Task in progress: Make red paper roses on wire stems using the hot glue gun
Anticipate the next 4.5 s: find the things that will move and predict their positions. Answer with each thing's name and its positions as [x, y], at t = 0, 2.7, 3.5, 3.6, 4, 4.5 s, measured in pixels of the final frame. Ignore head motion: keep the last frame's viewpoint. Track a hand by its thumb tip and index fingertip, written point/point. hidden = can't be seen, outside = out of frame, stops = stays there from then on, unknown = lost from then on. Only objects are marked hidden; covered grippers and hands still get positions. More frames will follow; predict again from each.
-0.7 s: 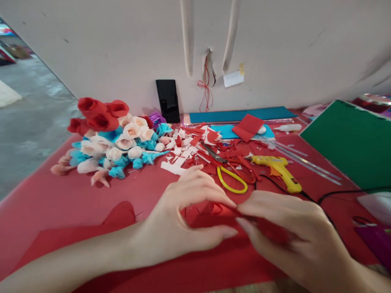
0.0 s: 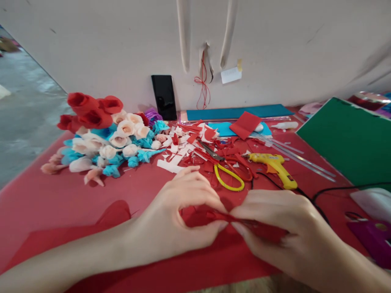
red paper bud on wire stem: [221, 216] [210, 200] [195, 182] [193, 178] [189, 157] [192, 162]
left hand: [219, 217]/[227, 218] [212, 198]/[212, 202] [197, 180]/[197, 183] [196, 178]/[197, 178] [184, 159]/[186, 159] [191, 164]/[193, 164]
right hand: [242, 220]/[239, 231] [257, 199]/[250, 196] [288, 176]/[285, 179] [288, 169]/[288, 170] [281, 137]/[279, 135] [241, 163]/[237, 147]

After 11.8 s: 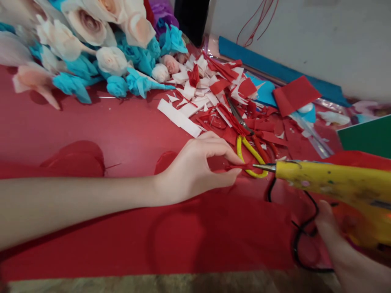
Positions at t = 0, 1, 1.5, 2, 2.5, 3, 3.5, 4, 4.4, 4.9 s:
red paper bud on wire stem: [238, 167] [238, 168] [240, 166] [243, 169] [250, 184] [247, 188] [240, 183] stops
yellow hot glue gun: hidden hidden [374, 201] [339, 173] [317, 156] stops
left hand: [240, 170]/[240, 168] [240, 170]/[241, 169] [237, 171]/[237, 170] [237, 171]/[237, 171] [243, 185]/[248, 185] [238, 188]/[249, 190] [240, 187]/[245, 185] [241, 186]/[246, 187] [239, 188]/[247, 188] [238, 187]/[250, 187]

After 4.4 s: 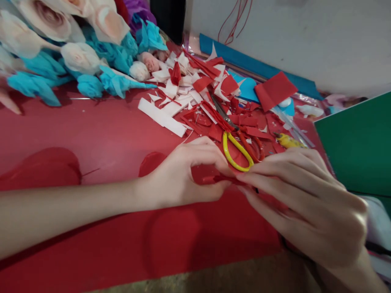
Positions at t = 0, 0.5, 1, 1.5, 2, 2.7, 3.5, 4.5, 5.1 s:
red paper bud on wire stem: [222, 178] [222, 178] [222, 179] [222, 177] [223, 175] [224, 175] [225, 176] [229, 177] [234, 175]
left hand: [224, 182]/[230, 181] [223, 182]/[233, 181] [224, 182]/[233, 181] [227, 182]/[236, 181] [228, 179]/[233, 178] [229, 181]/[232, 179] [229, 179]/[230, 179] [230, 179]/[232, 179] [230, 175]/[234, 175]
right hand: [246, 182]/[242, 182] [243, 181]/[241, 180] [244, 183]/[240, 181] [246, 183]/[249, 181] [254, 180]/[245, 179] [253, 186]/[247, 184] [248, 188]/[249, 174] [266, 181]/[280, 164] [311, 182]/[350, 165]

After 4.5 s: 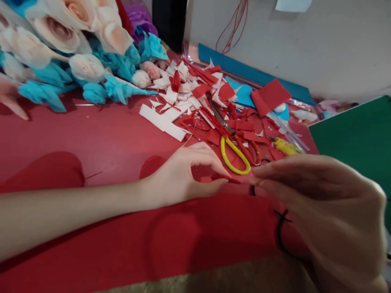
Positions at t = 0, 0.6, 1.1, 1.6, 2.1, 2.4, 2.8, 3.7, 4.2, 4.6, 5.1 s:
red paper bud on wire stem: [226, 179] [231, 177] [237, 146] [257, 159] [261, 201] [272, 177] [270, 172] [303, 161] [339, 153] [327, 155] [278, 156]
left hand: [227, 181]/[229, 181] [226, 177]/[230, 177] [231, 149]/[227, 147] [247, 165]/[261, 168] [244, 193]/[266, 199] [251, 179]/[262, 184] [266, 191]/[259, 199] [253, 187]/[252, 187] [240, 177]/[249, 174] [245, 193]/[251, 187] [207, 164]/[205, 172]
right hand: [259, 183]/[271, 167] [298, 183]/[329, 168] [301, 177]/[310, 182] [271, 172]/[260, 167] [266, 205]/[253, 227] [275, 192]/[258, 210] [265, 198]/[250, 212] [283, 185]/[272, 189] [312, 177]/[298, 187] [310, 181]/[296, 192] [265, 177]/[260, 193]

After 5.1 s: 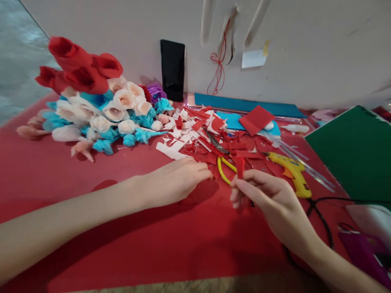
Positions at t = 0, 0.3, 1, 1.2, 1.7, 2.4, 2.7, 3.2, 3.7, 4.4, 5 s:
red paper bud on wire stem: [240, 168] [201, 234] hidden hidden hidden hidden hidden hidden hidden hidden [225, 187]
small red paper petal: [203, 190] [203, 190] [203, 190] [203, 190] [203, 190] [203, 190] [203, 190] [203, 190] [203, 190] [202, 194] [205, 177]
left hand: [203, 180]/[203, 186] [199, 189]/[193, 195] [190, 199]/[186, 205] [192, 201]/[185, 204] [193, 200]/[184, 206] [194, 199]/[186, 207] [193, 201]/[184, 207] [194, 200]/[186, 208] [193, 200]/[186, 207] [194, 199]/[186, 208] [207, 183]/[213, 182]
right hand: [233, 183]/[234, 195] [208, 238]/[203, 239] [204, 243]/[200, 241] [205, 243]/[199, 239] [204, 242]/[199, 239] [204, 244]/[199, 239] [205, 245]/[200, 240] [204, 243]/[199, 240] [205, 243]/[199, 237] [205, 242]/[200, 239] [225, 202]/[224, 203]

